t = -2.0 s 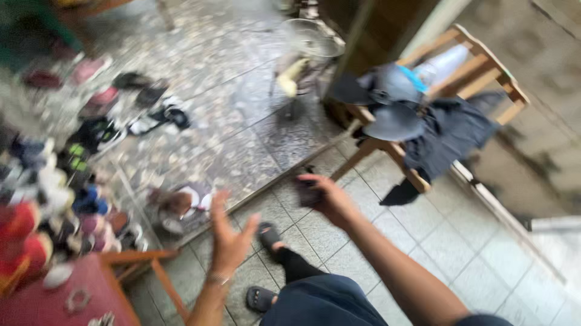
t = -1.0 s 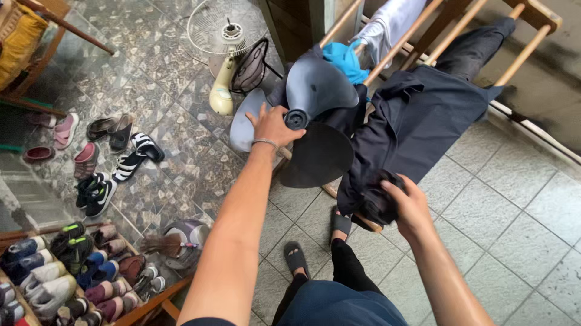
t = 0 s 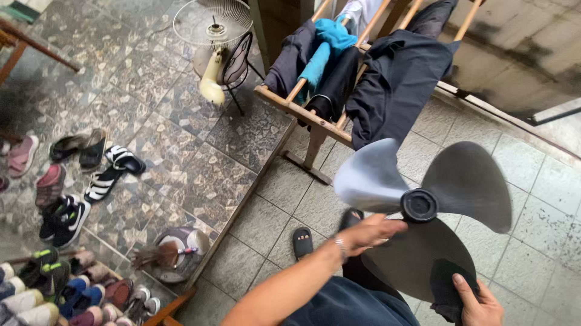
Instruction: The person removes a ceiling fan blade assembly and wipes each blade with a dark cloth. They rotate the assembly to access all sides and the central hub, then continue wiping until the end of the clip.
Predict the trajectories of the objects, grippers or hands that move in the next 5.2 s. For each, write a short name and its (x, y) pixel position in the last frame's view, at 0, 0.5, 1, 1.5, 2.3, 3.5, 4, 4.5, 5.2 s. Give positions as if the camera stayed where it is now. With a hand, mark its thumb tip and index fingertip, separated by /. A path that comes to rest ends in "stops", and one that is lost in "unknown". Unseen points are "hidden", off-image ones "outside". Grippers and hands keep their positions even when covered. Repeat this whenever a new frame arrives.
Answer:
three-blade plastic fan propeller: (418, 206) (453, 200) (579, 237) outside outside (531, 208) (550, 217) (564, 212) outside
small dark wiping cloth: (448, 290) (515, 276) outside (548, 195) outside (551, 204) (547, 197) outside outside
left hand: (402, 224)/(395, 226) (427, 203)/(425, 212) (503, 229)/(500, 231) (509, 228)/(508, 228) (520, 228)/(503, 232) (485, 215)/(480, 221) (500, 224)/(495, 235) (509, 223)/(491, 224) (527, 225)/(511, 218)
right hand: (458, 278)/(457, 270) (543, 270)/(539, 281) (571, 230)/outside (564, 229)/(547, 197) outside (562, 207)/(558, 196) (555, 216)/(551, 204) outside outside

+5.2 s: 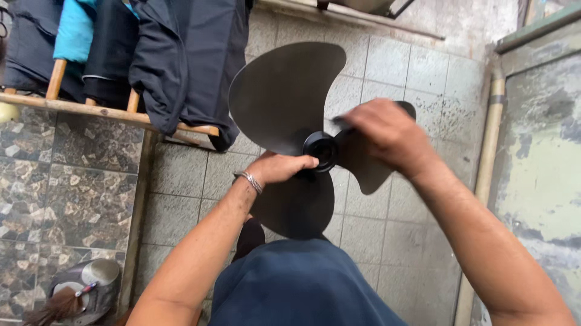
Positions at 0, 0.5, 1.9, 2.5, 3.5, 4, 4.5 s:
three-blade plastic fan propeller: (320, 151) (306, 158) (298, 151) (305, 153) (299, 157) (304, 158) (300, 160)
small dark wiping cloth: (347, 125) (393, 116) (339, 146) (330, 129) (330, 142) (357, 95) (314, 134)
left hand: (316, 162)/(313, 155) (301, 164)/(305, 161) (293, 156)/(298, 153) (300, 157)/(307, 156) (294, 163)/(301, 160) (296, 165)/(303, 165) (292, 166)/(299, 165)
right hand: (364, 123)/(348, 113) (403, 119)/(405, 108) (349, 165)/(337, 149) (333, 139)/(324, 125) (342, 142)/(336, 135) (351, 109)/(345, 102) (335, 140)/(321, 132)

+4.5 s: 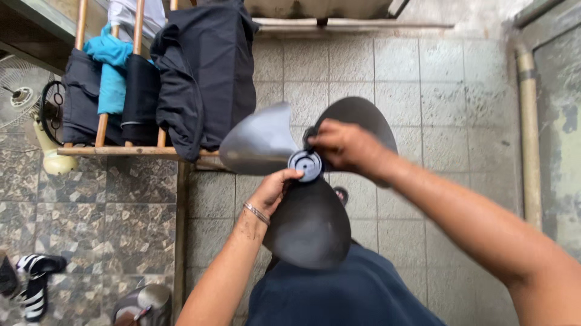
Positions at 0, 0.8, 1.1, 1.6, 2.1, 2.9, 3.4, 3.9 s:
three-blade plastic fan propeller: (306, 166) (301, 153) (289, 150) (294, 151) (286, 151) (274, 153) (304, 159) (344, 178)
small dark wiping cloth: (311, 139) (352, 147) (367, 148) (370, 144) (361, 126) (345, 136) (327, 138) (402, 144)
left hand: (300, 172)/(307, 170) (296, 159)/(304, 158) (283, 159)/(294, 155) (289, 161)/(301, 158) (279, 161)/(293, 160) (269, 163)/(281, 157) (300, 165)/(307, 162) (339, 184)/(343, 188)
right hand: (332, 142)/(317, 136) (357, 156)/(348, 147) (369, 161)/(361, 151) (374, 149)/(366, 138) (367, 135)/(358, 124) (348, 147)/(343, 136) (336, 157)/(327, 146) (404, 149)/(397, 142)

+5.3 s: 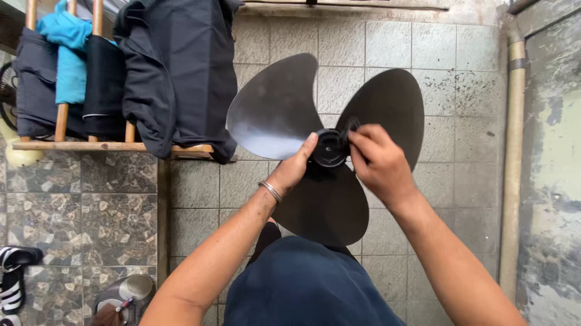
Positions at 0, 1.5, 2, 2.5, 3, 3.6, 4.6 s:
three-blade plastic fan propeller: (329, 149) (317, 151) (321, 163) (317, 155) (306, 156) (330, 143) (325, 151)
small dark wiping cloth: (350, 129) (314, 145) (321, 165) (312, 166) (409, 135) (421, 184) (364, 145)
left hand: (311, 136)/(324, 142) (303, 139)/(309, 148) (311, 150)/(307, 161) (293, 137)/(309, 148) (285, 128)/(300, 136) (239, 146)/(250, 138) (305, 144)/(323, 132)
right hand: (352, 144)/(349, 135) (314, 157)/(311, 150) (324, 174)/(323, 168) (316, 180)/(314, 172) (401, 135)/(407, 121) (415, 170)/(410, 165) (358, 159)/(358, 141)

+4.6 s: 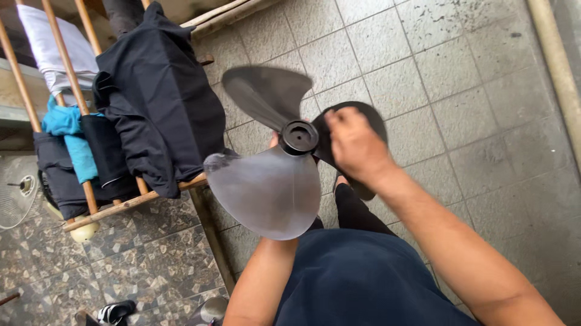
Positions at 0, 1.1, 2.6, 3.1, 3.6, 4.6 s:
three-blade plastic fan propeller: (299, 139) (290, 143) (289, 144) (277, 135) (271, 132) (291, 134)
small dark wiping cloth: (334, 118) (316, 161) (312, 154) (330, 180) (364, 154) (387, 179)
left hand: (275, 141)/(291, 122) (272, 155)/(288, 136) (269, 160)/(285, 144) (259, 153)/(276, 139) (255, 130)/(274, 118) (291, 157)/(299, 147)
right hand: (334, 135)/(327, 116) (310, 161)/(311, 157) (314, 168)/(311, 158) (334, 194)/(329, 184) (378, 158)/(369, 150) (384, 163)/(378, 161)

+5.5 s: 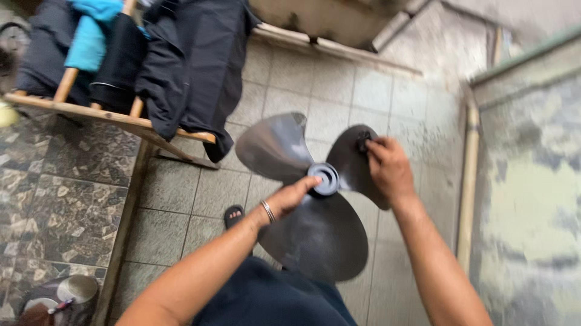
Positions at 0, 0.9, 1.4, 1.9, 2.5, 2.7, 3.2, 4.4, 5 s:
three-blade plastic fan propeller: (322, 179) (356, 196) (359, 189) (360, 195) (358, 196) (356, 198) (336, 183) (333, 171) (339, 185)
small dark wiping cloth: (364, 142) (405, 143) (378, 165) (408, 141) (406, 154) (409, 158) (401, 183) (459, 155) (385, 171)
left hand: (317, 181)/(324, 186) (351, 198)/(356, 205) (358, 191)/(358, 183) (358, 198)/(358, 183) (355, 198)/(357, 184) (353, 199)/(354, 185) (335, 184)/(338, 182) (329, 174)/(331, 175) (337, 189)/(335, 173)
right hand: (371, 152)/(367, 143) (403, 151)/(397, 147) (390, 174)/(387, 169) (409, 144)/(407, 137) (410, 145)/(404, 139) (414, 149)/(410, 144) (406, 177)/(403, 174) (472, 160)/(473, 151) (390, 178)/(386, 165)

